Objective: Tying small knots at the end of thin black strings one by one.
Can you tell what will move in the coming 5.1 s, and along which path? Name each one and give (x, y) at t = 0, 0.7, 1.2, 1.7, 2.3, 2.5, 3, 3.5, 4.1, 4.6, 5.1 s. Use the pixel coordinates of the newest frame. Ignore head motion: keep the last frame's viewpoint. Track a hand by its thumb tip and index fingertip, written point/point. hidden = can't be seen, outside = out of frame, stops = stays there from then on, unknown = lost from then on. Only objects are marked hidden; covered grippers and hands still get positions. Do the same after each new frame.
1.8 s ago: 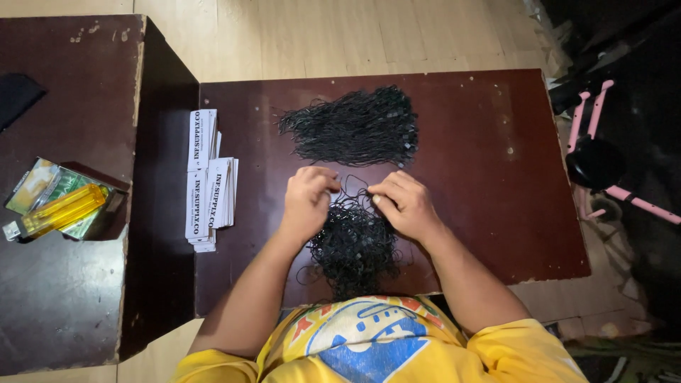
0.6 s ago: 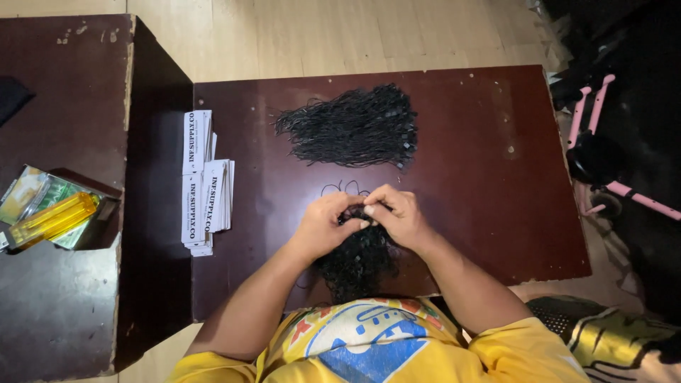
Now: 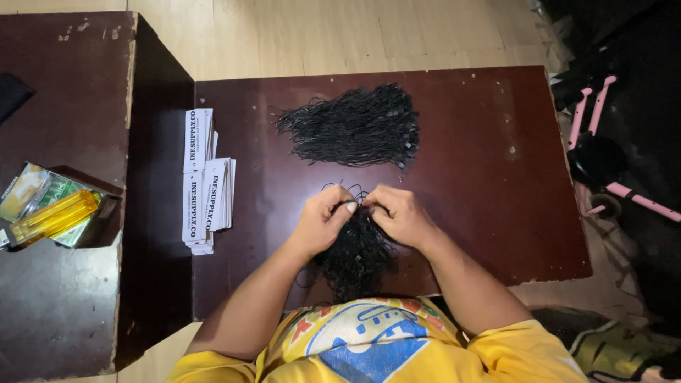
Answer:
thin black string: (361, 203) (367, 206) (369, 204) (367, 202) (366, 206) (368, 211) (373, 191) (365, 170) (363, 186) (364, 167) (360, 171)
left hand: (355, 204)/(354, 207) (363, 217)/(354, 217) (361, 222)/(353, 221) (361, 220)/(352, 218) (370, 231)/(371, 192) (366, 224)/(369, 215) (349, 204)/(349, 210) (313, 174)/(312, 175) (320, 188)/(316, 190) (318, 174)/(314, 172) (313, 171)/(309, 171)
right hand: (373, 208)/(365, 205) (379, 192)/(383, 200) (378, 200)/(383, 196) (376, 194)/(374, 191) (365, 206)/(374, 204) (367, 204)/(376, 204) (395, 177)/(395, 178) (420, 162)/(420, 157) (413, 182)/(413, 187) (417, 168)/(420, 163) (408, 173)/(406, 171)

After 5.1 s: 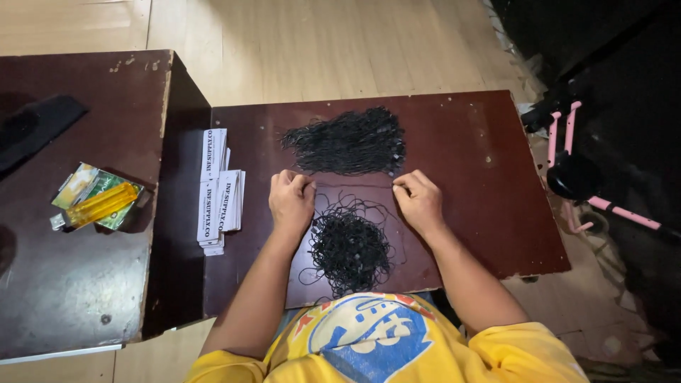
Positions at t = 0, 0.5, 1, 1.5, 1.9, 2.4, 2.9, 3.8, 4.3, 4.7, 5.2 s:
thin black string: hidden hidden hidden hidden hidden hidden hidden (374, 200) (357, 210) (355, 198) (357, 203)
left hand: (312, 186)/(309, 185) (305, 186)/(304, 182) (316, 199)/(315, 195) (321, 206)/(313, 182) (318, 195)/(312, 170) (333, 208)/(337, 204) (328, 200)/(334, 198) (357, 224)/(358, 223) (355, 214)/(354, 217) (345, 201)/(343, 205) (342, 197)/(345, 204)
right hand: (396, 185)/(394, 183) (410, 183)/(406, 178) (396, 191)/(390, 188) (392, 186)/(392, 173) (393, 186)/(390, 173) (366, 206)/(363, 206) (354, 213)/(356, 215) (394, 186)/(389, 181) (364, 213)/(360, 206) (370, 203)/(365, 196) (373, 201)/(370, 203)

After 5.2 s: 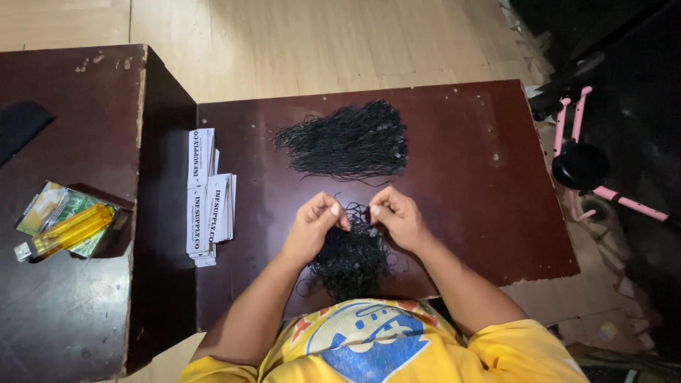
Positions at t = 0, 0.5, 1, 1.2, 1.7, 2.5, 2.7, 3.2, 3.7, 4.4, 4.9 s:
thin black string: (356, 211) (344, 201) (339, 208) (337, 213) (350, 238) (335, 195) (341, 219) (340, 194) (353, 180) stops
left hand: (340, 206)/(343, 214) (298, 184)/(299, 183) (293, 185)/(295, 182) (324, 209)/(326, 201) (348, 235)/(347, 227) (280, 181)/(275, 173) (330, 216)/(328, 207) (301, 187)/(299, 180) (308, 185)/(310, 182) (327, 203)/(332, 202) (350, 243)/(347, 227)
right hand: (373, 207)/(370, 210) (385, 210)/(386, 201) (380, 218)/(372, 212) (369, 220)/(360, 202) (348, 253)/(342, 230) (393, 202)/(388, 198) (374, 216)/(368, 192) (377, 205)/(379, 206) (397, 180)/(396, 172) (380, 200)/(372, 196) (359, 244)/(357, 234)

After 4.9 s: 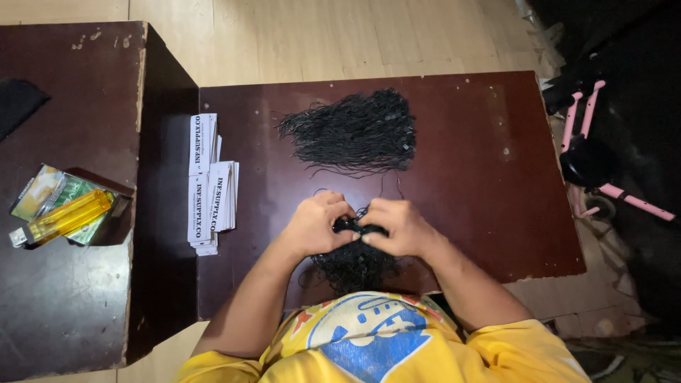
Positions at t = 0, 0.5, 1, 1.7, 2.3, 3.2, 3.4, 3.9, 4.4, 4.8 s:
thin black string: hidden (359, 221) (364, 213) (360, 215) (364, 209) (374, 207) (384, 204) (368, 220) (369, 210) (364, 216)
left hand: (354, 235)/(351, 219) (373, 237)/(367, 208) (361, 220)/(363, 221) (359, 218)/(361, 208) (355, 224)/(366, 201) (372, 226)/(370, 201) (376, 243)/(373, 229) (378, 237)/(375, 204) (355, 213)/(358, 214) (364, 217)/(366, 218)
right hand: (363, 236)/(361, 227) (367, 222)/(366, 219) (374, 212)/(370, 208) (363, 216)/(359, 215) (371, 207)/(374, 211) (379, 207)/(379, 206) (394, 194)/(394, 197) (367, 222)/(375, 221) (383, 206)/(381, 204) (362, 220)/(366, 222)

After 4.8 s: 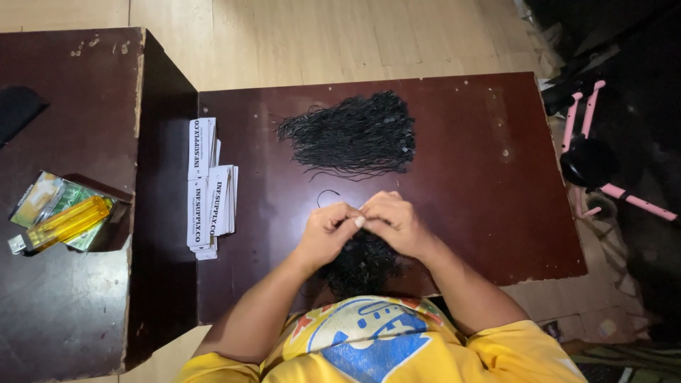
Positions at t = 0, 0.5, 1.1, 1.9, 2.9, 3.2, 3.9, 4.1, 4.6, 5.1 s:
thin black string: (363, 218) (357, 189) (357, 212) (356, 173) (357, 168) hidden hidden hidden hidden hidden
thin black string: hidden hidden hidden hidden hidden (377, 209) (376, 202) (376, 194) (358, 179) (365, 180)
left hand: (363, 219)/(365, 221) (317, 187)/(322, 190) (370, 221)/(357, 229) (313, 182)/(310, 175) (321, 189)/(329, 179) (346, 205)/(350, 191) (359, 220)/(359, 223) (341, 214)/(339, 220) (315, 182)/(308, 182) (321, 195)/(330, 190)
right hand: (361, 222)/(365, 224) (399, 189)/(392, 190) (357, 236)/(352, 215) (400, 180)/(398, 172) (382, 204)/(378, 201) (383, 198)/(389, 201) (399, 185)/(399, 187) (418, 172)/(419, 171) (400, 177)/(400, 175) (412, 178)/(408, 178)

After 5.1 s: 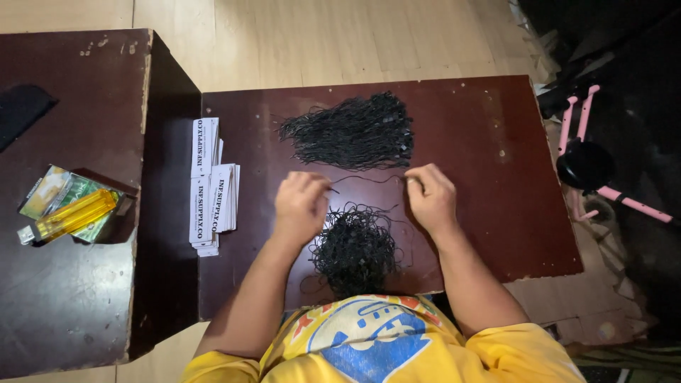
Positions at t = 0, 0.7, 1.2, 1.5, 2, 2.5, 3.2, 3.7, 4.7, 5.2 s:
left hand: (321, 193)/(331, 189) (334, 195)/(335, 178) (349, 214)/(349, 209) (342, 211)/(345, 207) (327, 206)/(331, 201) (354, 218)/(346, 212) (358, 215)/(355, 224) (349, 208)/(347, 216) (372, 226)/(368, 205) (360, 215)/(356, 218)
right hand: (411, 177)/(407, 177) (397, 186)/(390, 175) (360, 213)/(359, 213) (358, 216)/(360, 216) (363, 212)/(368, 218) (365, 210)/(365, 212) (358, 224)/(361, 216) (368, 215)/(369, 209) (372, 211)/(370, 207) (372, 219)/(372, 212)

